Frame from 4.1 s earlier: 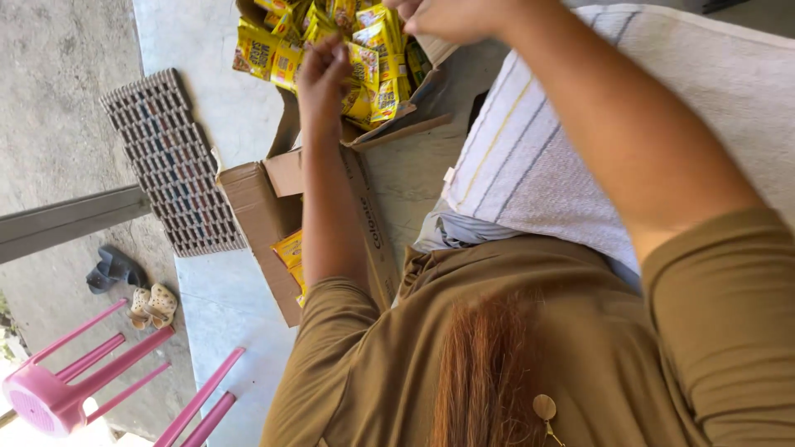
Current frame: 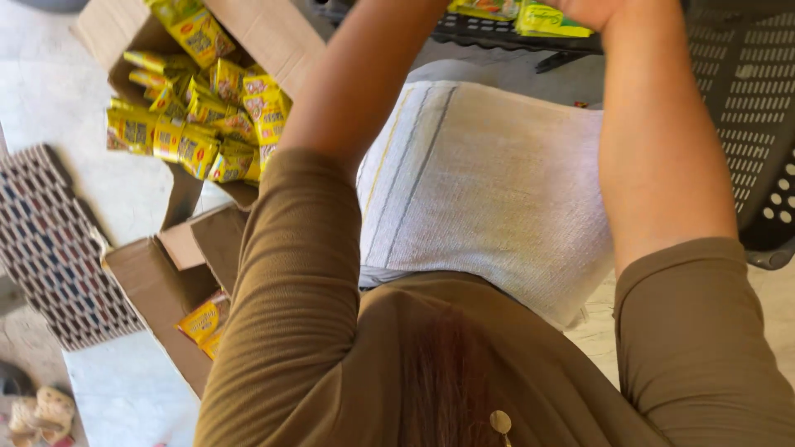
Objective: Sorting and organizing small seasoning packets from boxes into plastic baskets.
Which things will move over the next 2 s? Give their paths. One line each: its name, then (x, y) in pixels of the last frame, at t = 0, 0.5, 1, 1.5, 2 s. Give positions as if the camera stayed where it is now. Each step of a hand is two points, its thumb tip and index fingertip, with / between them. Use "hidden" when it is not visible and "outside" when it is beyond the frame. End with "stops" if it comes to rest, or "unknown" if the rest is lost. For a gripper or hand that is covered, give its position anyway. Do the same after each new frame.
stack of large Knorr Sinigang packets: (553, 20) (553, 20) outside outside outside

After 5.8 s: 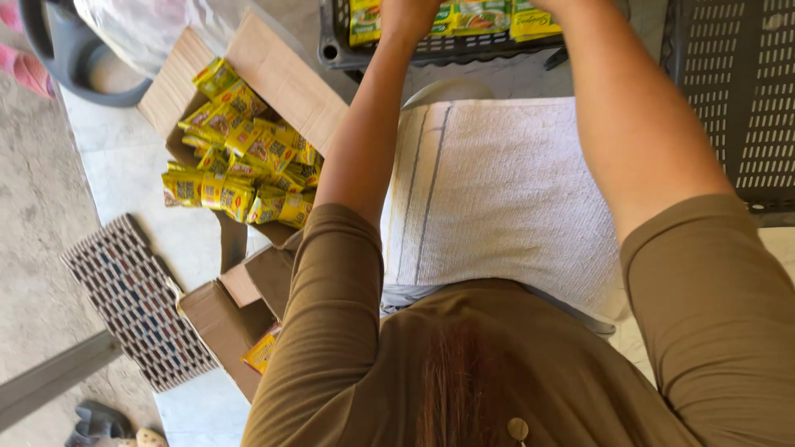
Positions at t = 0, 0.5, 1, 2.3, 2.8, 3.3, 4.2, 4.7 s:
black plastic basket with white label: (466, 25) (466, 25) outside (679, 59) (786, 105) stops
black perforated plastic basket: (739, 93) (739, 93) outside hidden hidden outside (481, 32) (467, 20)
bunch of yellow Magic Sarap sachets: (255, 143) (255, 143) (255, 143) (255, 143) (255, 143) (255, 143) (255, 143) (203, 128)

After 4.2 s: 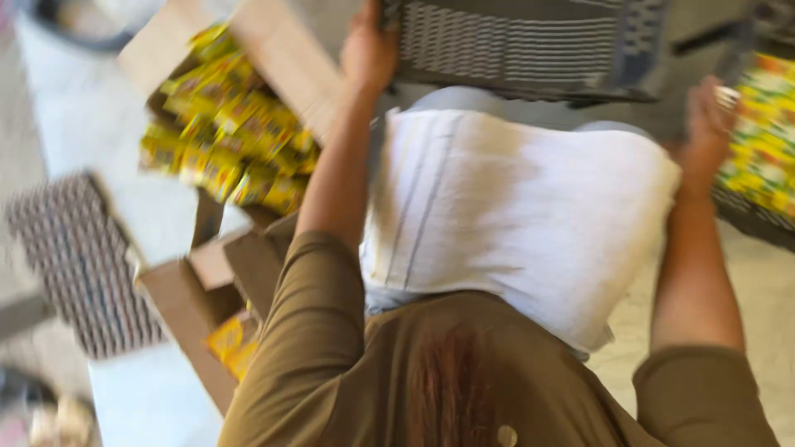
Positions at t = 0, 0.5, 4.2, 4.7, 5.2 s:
black perforated plastic basket: (522, 37) (487, 67) stops
bunch of yellow Magic Sarap sachets: (242, 112) (222, 102) outside outside outside
left hand: (384, 22)/outside (245, 101)/(186, 100) outside outside outside
right hand: (676, 132)/(694, 88) (579, 47)/(584, 23) unknown

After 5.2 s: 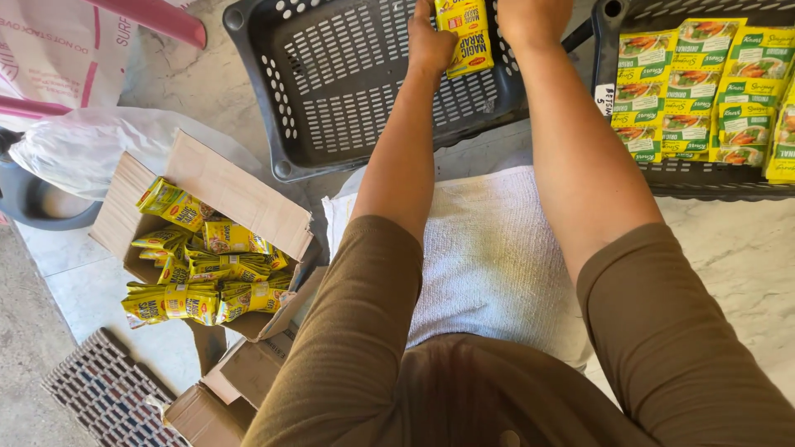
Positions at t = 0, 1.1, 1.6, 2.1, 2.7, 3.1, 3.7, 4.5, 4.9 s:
bunch of yellow Magic Sarap sachets: (465, 35) (473, 41) (471, 79) hidden hidden hidden hidden hidden hidden
bunch of yellow Magic Sarap sachets: (252, 297) (252, 297) (252, 297) (252, 297) (243, 285) (206, 276) (219, 267) (246, 241) (249, 222)

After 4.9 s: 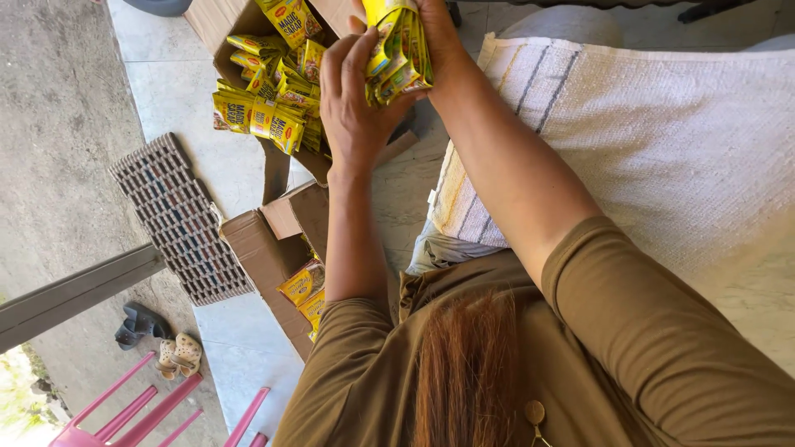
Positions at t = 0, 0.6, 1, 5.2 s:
bunch of yellow Magic Sarap sachets: (397, 47) (396, 40) (403, 38) outside
left hand: (430, 94)/(372, 26) (408, 82)/(381, 49) (398, 79)/(373, 72) outside

